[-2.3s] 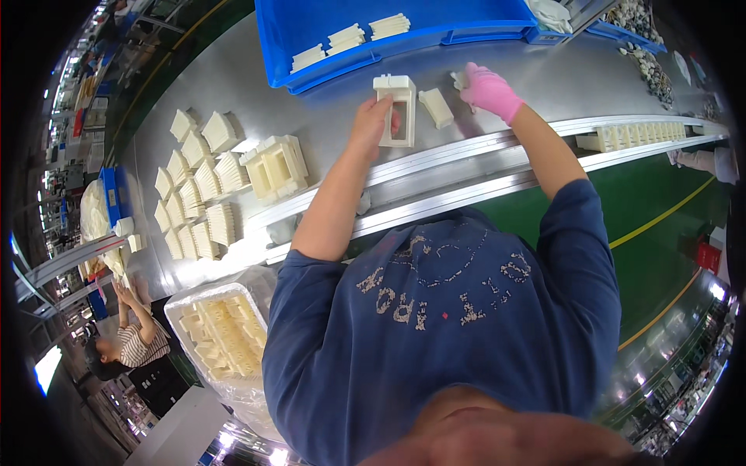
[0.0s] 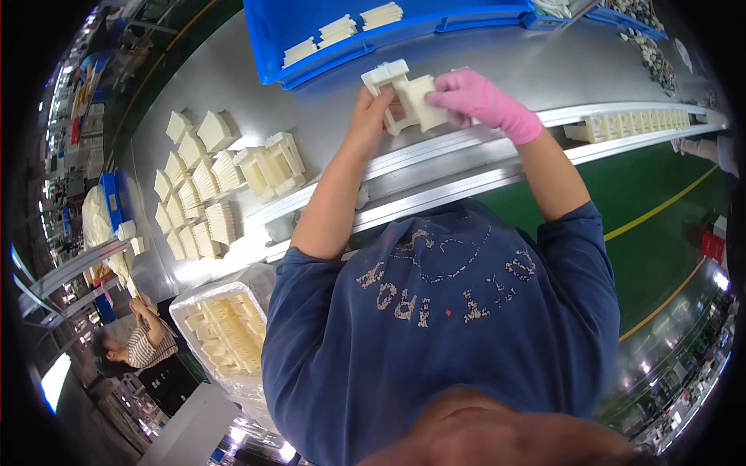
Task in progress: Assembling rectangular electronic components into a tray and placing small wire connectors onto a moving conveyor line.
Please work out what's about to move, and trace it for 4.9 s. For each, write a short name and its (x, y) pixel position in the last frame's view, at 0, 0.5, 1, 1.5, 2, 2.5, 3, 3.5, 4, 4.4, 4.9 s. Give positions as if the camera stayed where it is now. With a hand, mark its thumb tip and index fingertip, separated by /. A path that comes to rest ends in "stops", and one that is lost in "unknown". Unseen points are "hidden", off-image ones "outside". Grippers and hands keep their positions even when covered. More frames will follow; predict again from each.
cream plastic housing: (390, 96) (395, 82) (405, 102) (395, 83) (397, 86) (420, 115) (561, 124) hidden hidden hidden hidden
cream plastic housing: hidden hidden hidden hidden hidden hidden hidden hidden (310, 151) (347, 133) (391, 81)
cream plastic housing: hidden hidden hidden hidden hidden hidden hidden hidden (317, 162) (329, 146) (329, 124)
cream plastic cover plate: (423, 103) (403, 98) (412, 121) (402, 102) (403, 102) (421, 124) hidden hidden hidden hidden hidden
cream plastic cover plate: hidden (473, 82) (473, 82) (473, 82) (473, 82) (473, 82) (473, 82) (463, 78) (467, 81) (470, 80) (420, 100)
left hand: (384, 85)/(390, 86) (386, 86)/(395, 68) (401, 94)/(413, 90) (389, 87)/(390, 83) (386, 86)/(397, 72) (422, 109)/(434, 101) (279, 164)/(294, 152) (296, 169)/(301, 167) (299, 130)/(305, 120) (333, 134)/(333, 119) (398, 89)/(400, 83)
right hand: (438, 101)/(439, 102) (411, 105)/(411, 69) (420, 114)/(402, 91) (402, 120)/(408, 102) (412, 105)/(410, 77) (441, 102)/(429, 56) (557, 122)/(557, 107) (476, 94)/(473, 71) (477, 83)/(476, 79) (477, 77)/(477, 74) (424, 99)/(419, 100)

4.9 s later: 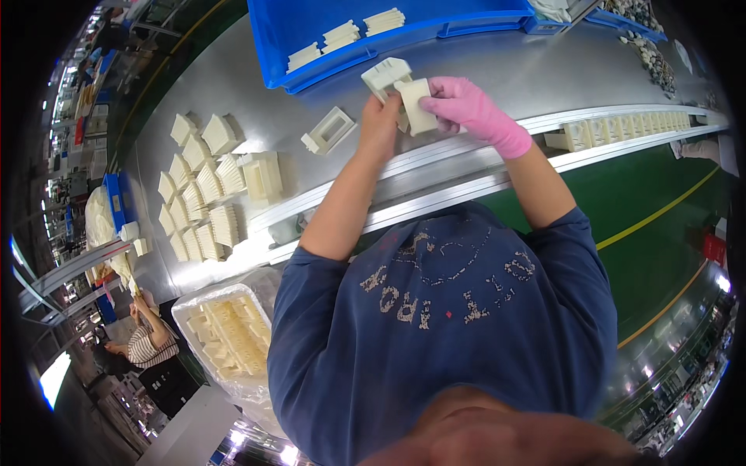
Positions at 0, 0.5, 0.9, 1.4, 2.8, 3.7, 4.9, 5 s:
cream plastic housing: (389, 89) (392, 85) (403, 97) (515, 143) (554, 141) hidden hidden hidden
cream plastic housing: (329, 130) (329, 130) (329, 130) (334, 129) (386, 89) (420, 164) (603, 128) (603, 128)
cream plastic cover plate: (417, 106) (398, 99) (410, 112) hidden hidden hidden hidden hidden
cream plastic cover plate: (435, 101) (435, 101) (435, 101) (435, 101) (395, 104) (441, 173) hidden hidden
left hand: (397, 95)/(399, 90) (378, 90)/(390, 76) (402, 93)/(407, 84) (335, 116)/(312, 120) (375, 93)/(388, 79) (373, 130)/(374, 115) (372, 92)/(376, 90) (385, 93)/(389, 92)
right hand: (422, 105)/(417, 106) (405, 109)/(408, 76) (421, 117)/(405, 82) (519, 138)/(521, 119) (403, 107)/(404, 78) (445, 156)/(421, 118) (425, 90)/(435, 89) (423, 98)/(428, 103)

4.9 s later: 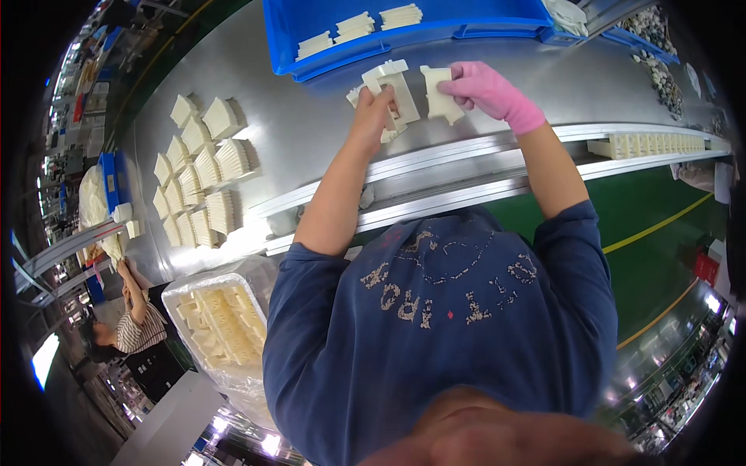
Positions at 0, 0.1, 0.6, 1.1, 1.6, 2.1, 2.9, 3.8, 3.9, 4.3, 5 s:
cream plastic housing: (392, 92) (401, 91) (405, 84) (438, 140) (597, 148) (597, 148) (597, 148) hidden hidden hidden hidden
cream plastic housing: (359, 99) (359, 99) (359, 99) (359, 99) (379, 123) (386, 88) (417, 83) (573, 144) (587, 151) stops
cream plastic housing: hidden hidden hidden hidden (391, 130) (391, 130) (391, 130) (376, 113) (368, 114) (381, 87) (413, 81)
cream plastic cover plate: (441, 94) (432, 102) (412, 99) (437, 150) hidden hidden hidden hidden hidden hidden hidden
cream plastic cover plate: hidden hidden hidden hidden (447, 106) (444, 98) (417, 99) hidden hidden hidden hidden
cream plastic cover plate: hidden hidden hidden hidden hidden hidden hidden (448, 104) (448, 104) (435, 100) (417, 97)
left hand: (384, 86)/(388, 84) (399, 88)/(402, 88) (395, 87)/(404, 73) (442, 135)/(454, 134) (380, 122)/(395, 116) (379, 83)/(382, 78) (395, 87)/(407, 73) (356, 109)/(348, 92) (349, 109)/(350, 97) (372, 77)/(380, 78) (397, 86)/(408, 70)
right hand: (440, 89)/(449, 89) (438, 98)/(442, 103) (418, 105)/(423, 74) (457, 124)/(441, 88) (505, 108)/(511, 98) (447, 112)/(449, 89) (419, 106)/(423, 72) (541, 130)/(550, 117) (515, 106)/(521, 95) (443, 111)/(441, 92) (425, 104)/(429, 70)

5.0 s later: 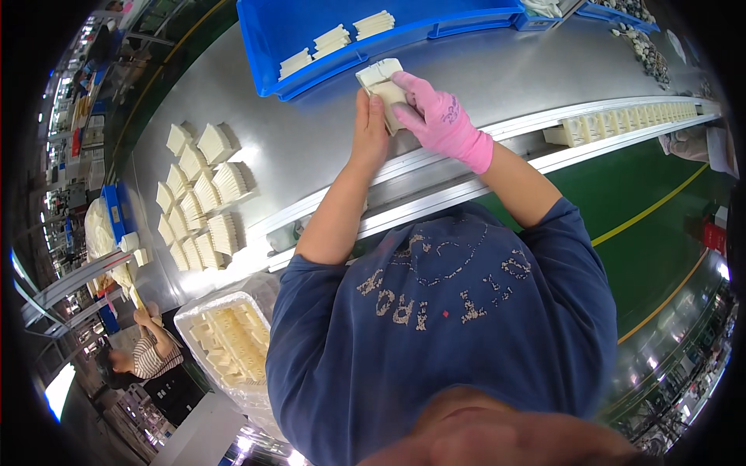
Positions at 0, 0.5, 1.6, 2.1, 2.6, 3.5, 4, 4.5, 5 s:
cream plastic housing: (384, 89) (385, 91) (571, 129) hidden hidden hidden hidden hidden hidden
row of cream plastic housings: hidden hidden hidden hidden (236, 356) (239, 332) (243, 325) stops
left hand: (371, 95)/(381, 78) (377, 95)/(386, 79) (408, 134)/(407, 129) (336, 186)/(330, 179) (251, 385)/(250, 379) (248, 348)/(253, 352) (234, 347)/(250, 346) stops
right hand: (400, 110)/(399, 75) (401, 111)/(394, 78) (557, 140)/(565, 109) (485, 94)/(459, 71) (279, 291)/(264, 286) (222, 325)/(220, 311) (220, 317)/(224, 305) (226, 318)/(229, 311) (225, 319)/(229, 311)

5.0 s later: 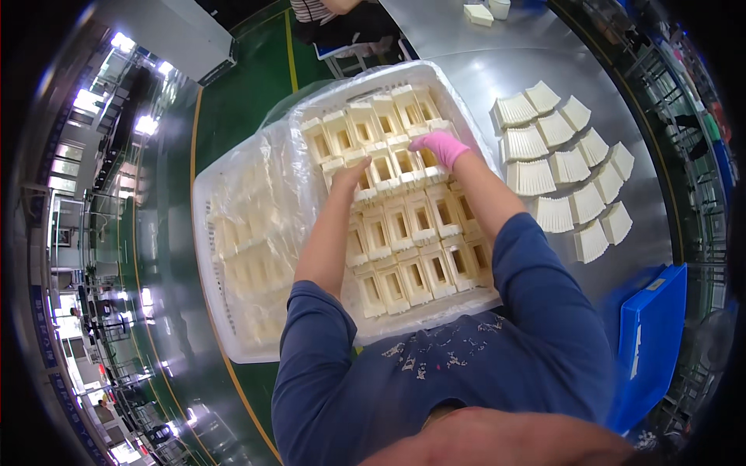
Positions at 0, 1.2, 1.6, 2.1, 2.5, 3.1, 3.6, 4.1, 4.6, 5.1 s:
row of cream plastic housings: (390, 167) (588, 229) (602, 328) (592, 334) (595, 332) (602, 340) stops
stack of cream cover plates: (530, 177) (530, 177) (530, 177) (530, 177) (530, 177) (554, 205) (615, 265) (583, 383) (585, 413) (588, 426)
left hand: (371, 159)/(351, 170) (583, 220)/(550, 178) (611, 312)/(601, 288) (606, 305)/(602, 306) (614, 302)/(617, 290) (562, 247)/(597, 228) (628, 328)/(633, 308) (581, 405)/(580, 398) (594, 401)/(603, 382) (561, 461)/(579, 457)
right hand: (414, 145)/(417, 146) (617, 277)/(634, 274) (610, 356)/(608, 353) (589, 378)/(590, 375) (606, 372)/(604, 369) (614, 381)/(616, 378) (614, 395)/(621, 389) (593, 402)/(596, 398) (601, 427)/(603, 425) outside

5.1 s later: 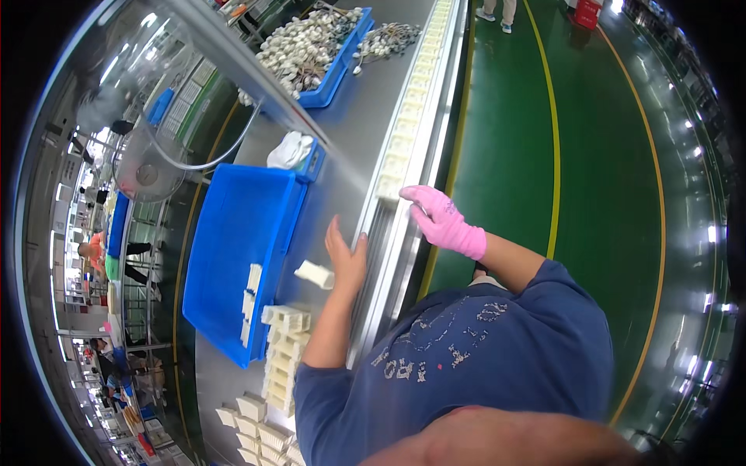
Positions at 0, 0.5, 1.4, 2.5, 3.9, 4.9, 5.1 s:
wired socket with white connector: hidden hidden hidden (397, 3) outside (428, 3) (431, 4)
left hand: (362, 236)/(335, 218) (382, 185)/(362, 176) (394, 61)/(383, 56) outside/(394, 7) outside (440, 6)/(436, 5) (439, 6)/(436, 4)
right hand: (414, 209)/(405, 195) (533, 148)/(528, 143) (505, 57)/(500, 57) outside outside (447, 4)/(439, 2) (446, 5)/(437, 4)

